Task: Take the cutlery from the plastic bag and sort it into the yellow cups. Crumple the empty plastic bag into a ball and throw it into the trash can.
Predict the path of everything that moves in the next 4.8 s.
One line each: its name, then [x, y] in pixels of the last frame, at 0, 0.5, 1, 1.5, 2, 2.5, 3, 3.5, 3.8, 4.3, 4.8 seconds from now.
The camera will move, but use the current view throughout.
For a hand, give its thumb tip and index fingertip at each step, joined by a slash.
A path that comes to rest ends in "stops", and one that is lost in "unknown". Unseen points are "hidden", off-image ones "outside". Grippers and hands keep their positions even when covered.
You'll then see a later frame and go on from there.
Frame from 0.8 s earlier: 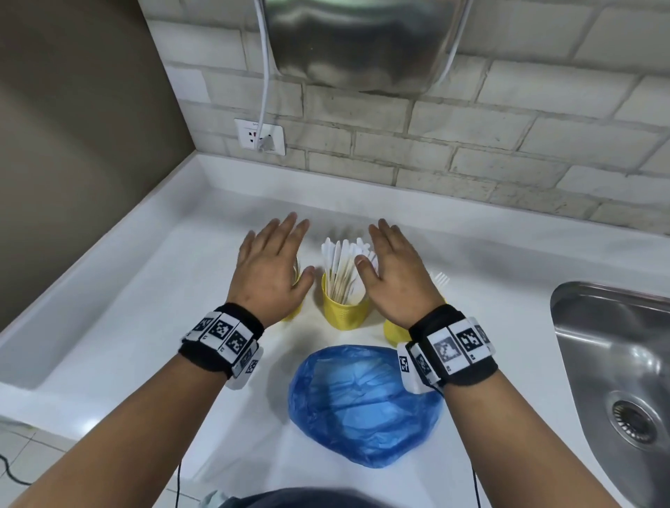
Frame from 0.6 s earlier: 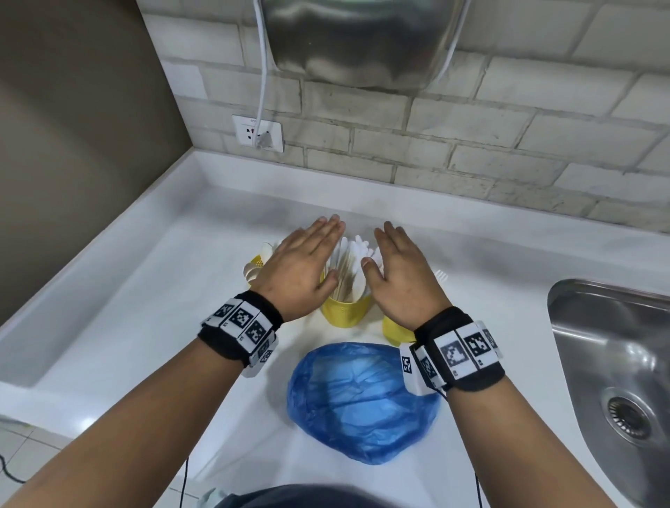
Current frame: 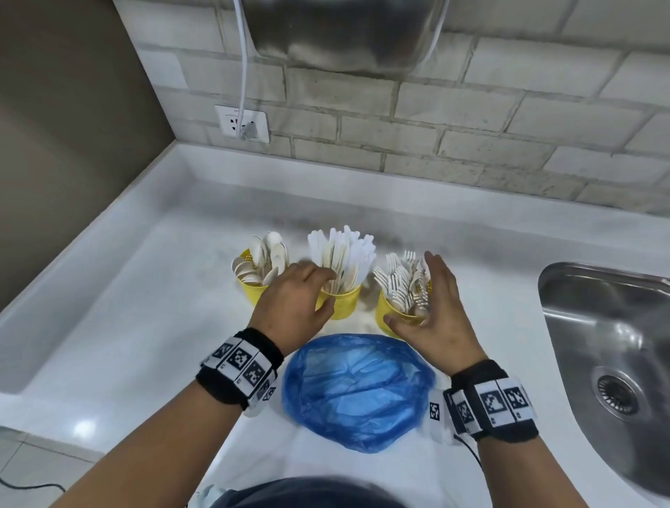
blue plastic bag: [358, 391] [358, 391] [359, 389] [400, 363] [364, 338] [356, 340] [307, 366] [259, 421] [281, 443] [256, 396] [255, 393]
left hand: [329, 298]/[331, 281] [322, 306]/[326, 299] [316, 369]/[301, 334] [330, 339]/[350, 329] [341, 326]/[360, 317] [332, 328]/[334, 330] [223, 357]/[225, 364] [243, 411]/[250, 421] [230, 452]/[220, 485] [233, 367]/[249, 355] [243, 410]/[235, 441]
right hand: [389, 318]/[427, 253] [392, 314]/[432, 254] [417, 303]/[441, 260] [322, 383]/[336, 296] [342, 339]/[346, 322] [370, 352]/[349, 322] [378, 400]/[372, 388] [239, 429]/[269, 347] [310, 430]/[283, 383] [254, 391]/[253, 385] [276, 368]/[254, 340]

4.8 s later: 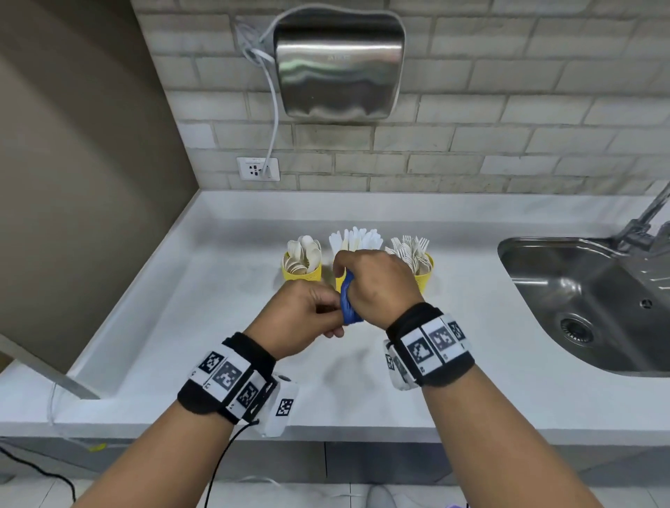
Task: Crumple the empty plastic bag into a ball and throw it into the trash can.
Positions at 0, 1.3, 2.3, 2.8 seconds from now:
blue plastic bag: [348, 300] [334, 269] [318, 279] [324, 296]
left hand: [340, 315]/[344, 327] [326, 275]/[331, 270] [311, 276]/[325, 287] [315, 289]/[325, 321]
right hand: [357, 283]/[337, 275] [325, 276]/[312, 264] [317, 271]/[309, 283] [318, 270]/[317, 284]

